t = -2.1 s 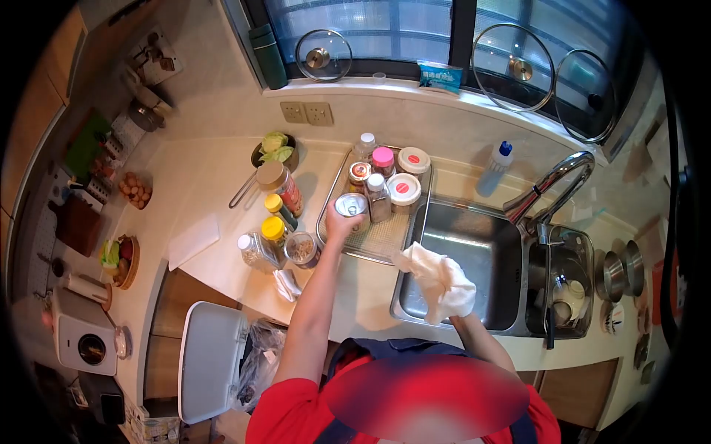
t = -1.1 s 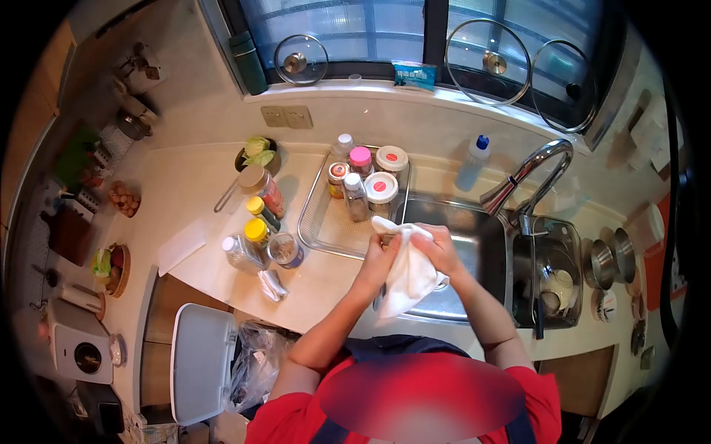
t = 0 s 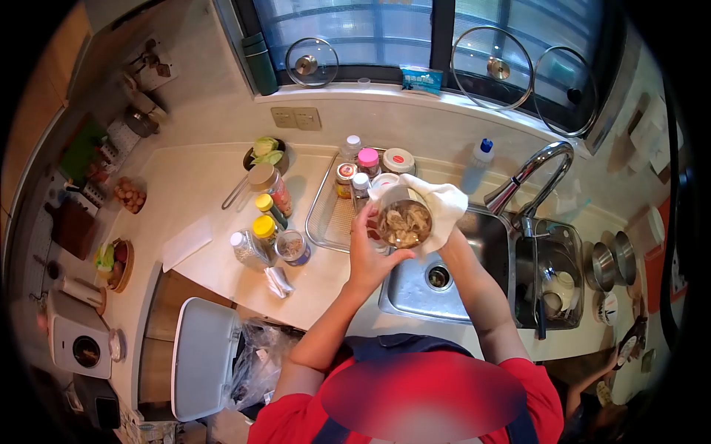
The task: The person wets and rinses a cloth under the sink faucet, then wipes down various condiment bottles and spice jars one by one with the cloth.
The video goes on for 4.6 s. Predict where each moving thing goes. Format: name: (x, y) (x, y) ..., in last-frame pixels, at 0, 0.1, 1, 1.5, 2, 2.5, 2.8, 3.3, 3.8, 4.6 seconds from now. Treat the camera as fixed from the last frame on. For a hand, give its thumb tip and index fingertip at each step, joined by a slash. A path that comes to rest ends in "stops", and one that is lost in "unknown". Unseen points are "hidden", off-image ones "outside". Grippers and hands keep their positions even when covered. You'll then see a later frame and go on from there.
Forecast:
white cloth: (440, 206) (425, 207) (351, 246) (362, 262) (343, 263) (417, 217) (426, 214) (382, 215) (400, 195) (395, 174)
clear can with silver pull-tab lid: (403, 223) (388, 222) (322, 244) (332, 262) (278, 237) stops
square clear bottle with white cap: (361, 190) (361, 190) (361, 190) (361, 190) (361, 190) (362, 190) (352, 195) (373, 263) (381, 241) (378, 222)
left hand: (416, 256)/(372, 205) (406, 256)/(360, 206) (342, 255)/(303, 247) (345, 274)/(305, 254) (301, 246)/(262, 241) (383, 202)/(348, 195) (364, 204)/(342, 200) (353, 234)/(372, 229) (377, 219)/(383, 219) (357, 221)/(386, 220)
right hand: (403, 230)/(401, 179) (383, 230)/(388, 176) (332, 240)/(333, 212) (340, 249)/(330, 245) (337, 246)/(330, 249) (426, 206)/(412, 201) (429, 204)/(421, 192) (372, 217)/(362, 208) (383, 208)/(374, 200) (388, 168)/(376, 159)

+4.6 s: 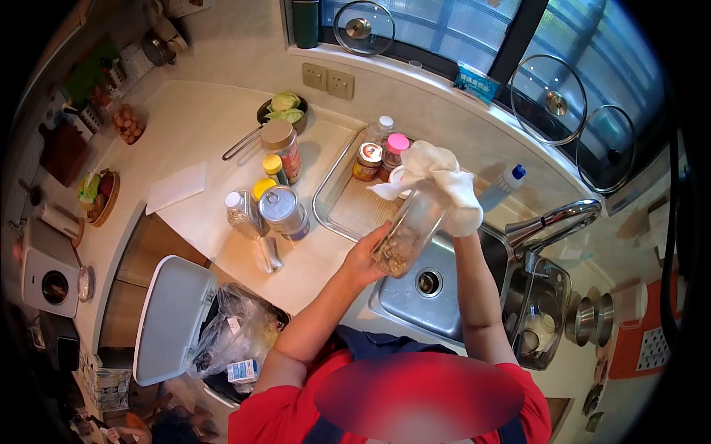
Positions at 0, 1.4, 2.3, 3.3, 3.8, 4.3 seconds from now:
white cloth: (442, 183) (407, 274) (367, 270) (445, 258) (475, 247) (443, 220)
square clear bottle with white cap: (409, 231) (405, 229) (328, 263) (285, 254) stops
clear jar with white lid and red sticker: (407, 185) (407, 185) (407, 185) (406, 187) (399, 199) (422, 238)
left hand: (381, 220)/(413, 227) (392, 232)/(397, 179) (338, 276)/(311, 252) (412, 212)/(382, 183) (414, 209)/(388, 182) (410, 234)/(400, 205)
right hand: (437, 175)/(426, 159) (423, 230)/(407, 220) (349, 264)/(345, 253) (450, 245)/(433, 238) (479, 235)/(466, 221) (452, 232)/(450, 205)

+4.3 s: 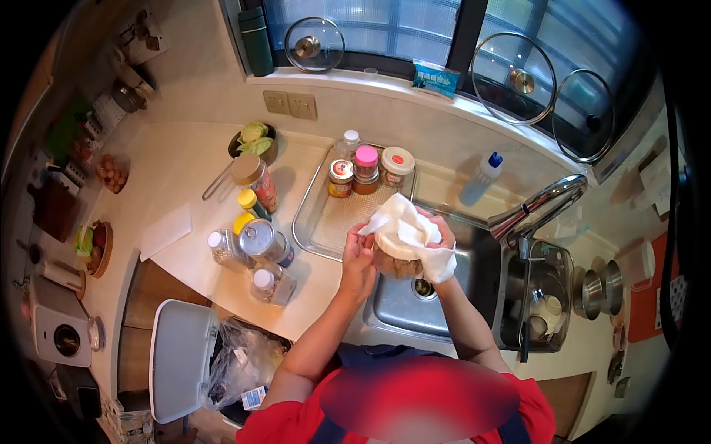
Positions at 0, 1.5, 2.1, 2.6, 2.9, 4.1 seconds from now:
white cloth: (413, 231) (426, 250) (436, 256) (430, 250) (412, 268) (417, 255)
clear jar with white lid and red sticker: (398, 251) (395, 249) (399, 254) (400, 254) (387, 281) (384, 243)
left hand: (379, 252)/(370, 222) (407, 271)/(384, 229) (377, 254)/(393, 236) (405, 284)/(389, 236) (367, 276)/(393, 255) (378, 278)/(361, 215)
right hand: (424, 242)/(420, 214) (412, 237)/(410, 230) (426, 236)/(423, 228) (417, 230)/(412, 231) (404, 265)/(413, 262) (407, 215)/(395, 221)

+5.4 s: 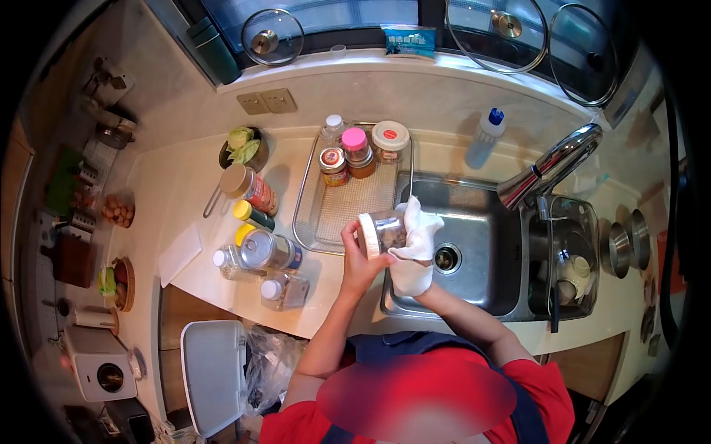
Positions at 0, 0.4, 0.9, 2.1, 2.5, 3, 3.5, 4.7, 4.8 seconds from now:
white cloth: (414, 246) (413, 232) (390, 260) (450, 237) (460, 231) (453, 222) (456, 225) (425, 246) (427, 230)
clear jar with white lid and red sticker: (382, 232) (384, 250) (341, 232) (332, 212) stops
clear jar with cream lid and red sticker: (390, 141) (390, 141) (390, 141) (390, 141) (392, 141) (412, 191) (390, 214) (408, 244) (407, 246)
small jar with pink lid: (354, 142) (354, 142) (354, 142) (354, 142) (354, 142) (363, 156) hidden (359, 196) (359, 196)
left hand: (396, 257)/(361, 221) (396, 274)/(379, 236) (358, 252)/(320, 213) (354, 163)/(334, 143) (394, 156)/(398, 140) (395, 207)/(382, 171) (354, 223)/(391, 204) (412, 261)/(386, 231) (419, 266)/(396, 240)
right hand: (386, 245)/(401, 216) (381, 243)/(372, 227) (381, 225)/(366, 234) (465, 210)/(429, 210) (474, 206)/(449, 200) (429, 200)/(430, 166) (439, 232)/(442, 207) (420, 242)/(415, 234) (436, 223)/(417, 223)

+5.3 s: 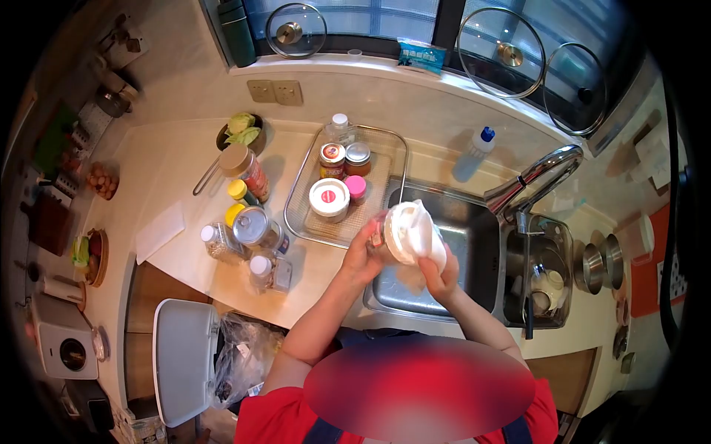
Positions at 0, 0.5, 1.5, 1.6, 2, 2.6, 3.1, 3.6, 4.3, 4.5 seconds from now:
white cloth: (417, 236) (436, 229) (415, 268) (426, 261) (410, 253) (446, 238) (433, 249) (436, 245) (437, 252) (449, 248)
clear jar with cream lid and red sticker: (394, 236) (410, 223) (399, 264) (407, 246) (405, 247) (425, 252) (426, 269) (423, 252) (433, 213) (456, 210)
left hand: (374, 221)/(388, 211) (399, 232)/(394, 211) (384, 242)/(404, 240) (385, 242)/(403, 236) (368, 244)/(406, 236) (381, 242)/(410, 233) (396, 260)/(420, 247) (428, 283)/(414, 230) (428, 245)/(391, 206) (430, 256)/(397, 215)
right hand: (423, 252)/(426, 234) (426, 230)/(429, 220) (411, 268)/(417, 254) (421, 247)/(426, 246) (411, 259)/(427, 248) (445, 277)/(437, 227) (431, 272)/(418, 231) (427, 211)/(408, 220) (450, 222)/(424, 206) (458, 212)/(432, 197)

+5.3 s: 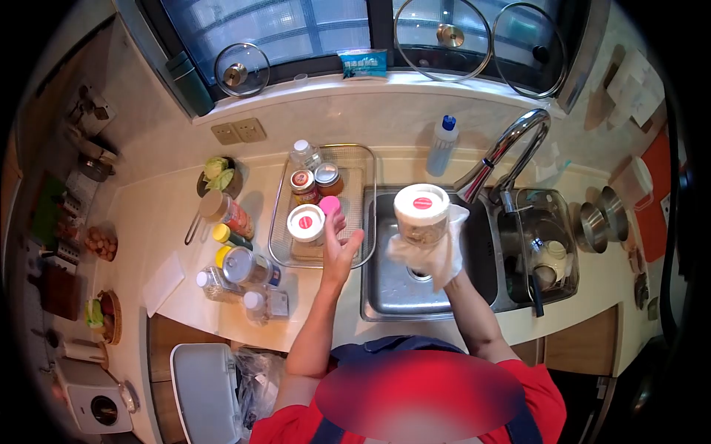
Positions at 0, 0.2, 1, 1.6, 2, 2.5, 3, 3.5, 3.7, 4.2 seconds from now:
white cloth: (435, 250) (425, 238) (414, 259) (395, 273) (422, 246) (419, 242) (388, 261) (403, 237) (416, 230) (435, 211)
clear jar with cream lid and red sticker: (422, 214) (390, 226) (378, 257) (366, 255) (340, 236) (319, 238) stops
amber honey jar with metal lid: (328, 179) (328, 179) (328, 179) (328, 179) (328, 179) (335, 177) (350, 179) (394, 200) (388, 208) (397, 232)
left hand: (362, 230)/(351, 213) (401, 236)/(376, 201) (385, 288)/(367, 234) (368, 277)/(365, 232) (345, 258)/(357, 223) (335, 182)/(342, 158) (340, 190)/(346, 162) (394, 215)/(380, 168) (412, 227)/(379, 197) (404, 260)/(393, 217)
right hand: (444, 213)/(414, 209) (415, 221)/(410, 207) (398, 237)/(389, 231) (374, 241)/(366, 240) (406, 232)/(400, 224) (411, 224)/(400, 213) (379, 234)/(365, 226) (401, 202)/(398, 190) (414, 201)/(402, 190) (409, 219)/(395, 201)

